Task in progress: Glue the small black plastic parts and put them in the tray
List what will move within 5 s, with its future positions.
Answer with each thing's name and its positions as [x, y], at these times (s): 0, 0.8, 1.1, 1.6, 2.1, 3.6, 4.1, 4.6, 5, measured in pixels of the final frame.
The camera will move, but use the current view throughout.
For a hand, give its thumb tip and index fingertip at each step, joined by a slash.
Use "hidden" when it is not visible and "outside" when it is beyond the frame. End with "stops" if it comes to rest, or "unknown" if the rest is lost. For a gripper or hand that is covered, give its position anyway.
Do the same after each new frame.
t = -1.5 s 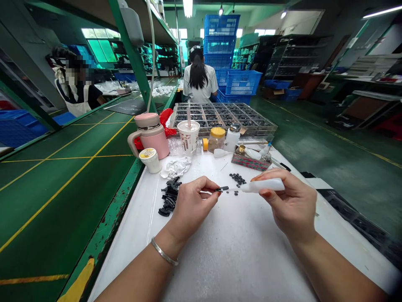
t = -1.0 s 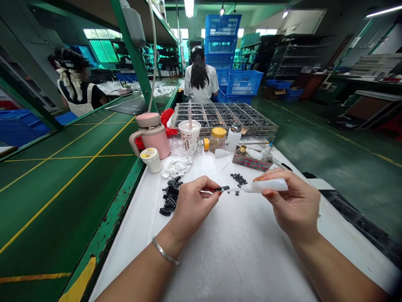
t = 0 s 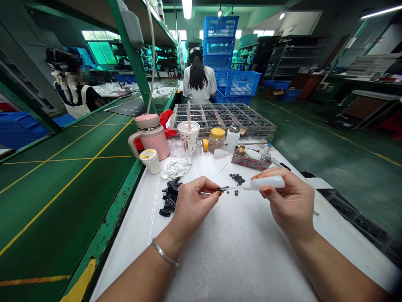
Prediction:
white glue bottle with thin nozzle: [264, 183] [242, 198] [242, 192] [254, 184] [253, 194] [282, 170] [276, 179] [261, 196] [260, 191]
small black plastic part: [223, 189] [227, 195] [231, 201] [234, 192] [232, 194] [263, 172] [254, 185] [238, 199] [238, 199]
left hand: [221, 192]/[220, 190] [225, 194]/[223, 192] [228, 197]/[228, 192] [235, 200]/[233, 196] [234, 201]/[231, 198] [228, 194]/[227, 200] [228, 181]/[226, 183] [228, 189]/[224, 186] [231, 193]/[226, 189]
right hand: [260, 185]/[258, 180] [233, 188]/[232, 191] [232, 197]/[232, 195] [237, 189]/[237, 187] [234, 195]/[237, 198] [264, 167]/[265, 176] [256, 179]/[258, 188] [240, 197]/[244, 205] [239, 195]/[245, 205]

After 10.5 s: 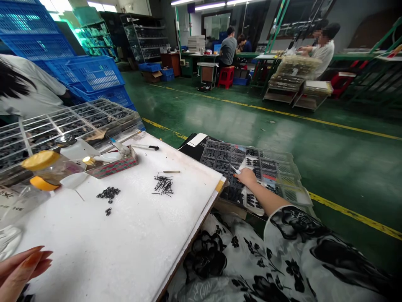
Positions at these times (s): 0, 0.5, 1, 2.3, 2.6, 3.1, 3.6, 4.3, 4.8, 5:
white glue bottle with thin nozzle: hidden [246, 159] hidden [122, 192] [8, 250] [30, 261] [36, 258] [40, 258] [44, 251] [51, 244]
small black plastic part: hidden hidden hidden outside outside outside [2, 274] [8, 267] [3, 272] [7, 268]
thin black pin: hidden hidden hidden [108, 205] outside hidden hidden hidden hidden hidden

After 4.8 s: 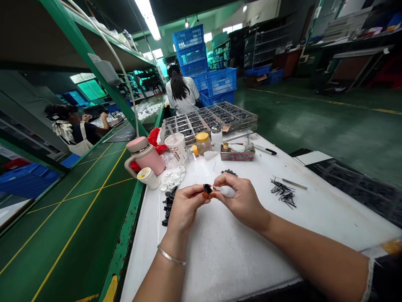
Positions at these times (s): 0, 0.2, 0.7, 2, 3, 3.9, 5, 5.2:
white glue bottle with thin nozzle: [225, 191] [227, 189] [231, 179] [234, 175] [232, 178] [230, 176] [229, 185] [243, 173]
small black plastic part: [207, 190] [207, 189] [205, 185] [202, 188] [203, 189] [208, 190] [215, 191] [225, 178]
right hand: [215, 193]/[216, 189] [214, 192]/[217, 190] [218, 185]/[219, 185] [224, 179]/[228, 175] [224, 182]/[226, 179] [222, 184]/[224, 174] [214, 191]/[218, 195] [226, 176]/[230, 182]

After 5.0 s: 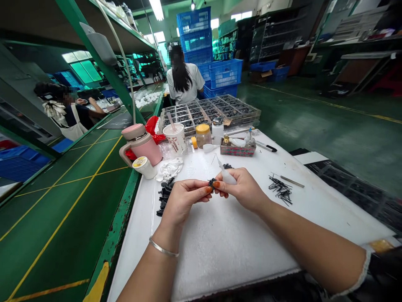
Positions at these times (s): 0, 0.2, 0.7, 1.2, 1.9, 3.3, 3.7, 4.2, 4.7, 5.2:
white glue bottle with thin nozzle: [229, 178] [244, 166] [262, 149] [263, 147] [236, 175] [235, 176] [235, 176] [234, 175] stops
small black plastic part: [213, 183] [224, 171] [241, 154] [242, 151] [217, 184] [217, 186] [216, 187] [216, 186] [218, 184] [218, 183]
left hand: [212, 187]/[212, 186] [206, 182]/[205, 178] [224, 177]/[229, 178] [230, 171]/[232, 173] [212, 177]/[211, 176] [214, 181]/[211, 178] [214, 182]/[210, 178] [215, 181]/[211, 177] stops
right hand: [213, 184]/[216, 188] [227, 168]/[230, 175] [245, 149]/[247, 156] [247, 147]/[249, 154] [219, 181]/[225, 189] [217, 184]/[224, 191] [217, 183]/[225, 191] [218, 182]/[225, 190] [221, 182]/[225, 186] [220, 180]/[226, 187]

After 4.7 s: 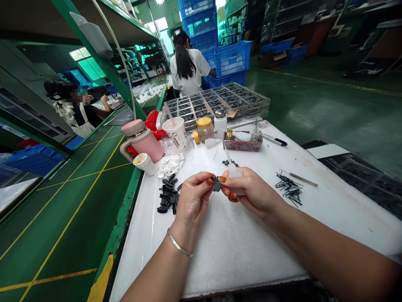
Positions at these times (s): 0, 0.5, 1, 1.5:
small black plastic part: [216, 184] [216, 183] [215, 176] [212, 174]
right hand: [220, 182]/[224, 186] [218, 180]/[225, 187] [215, 175]/[223, 184] [215, 175]/[217, 175]

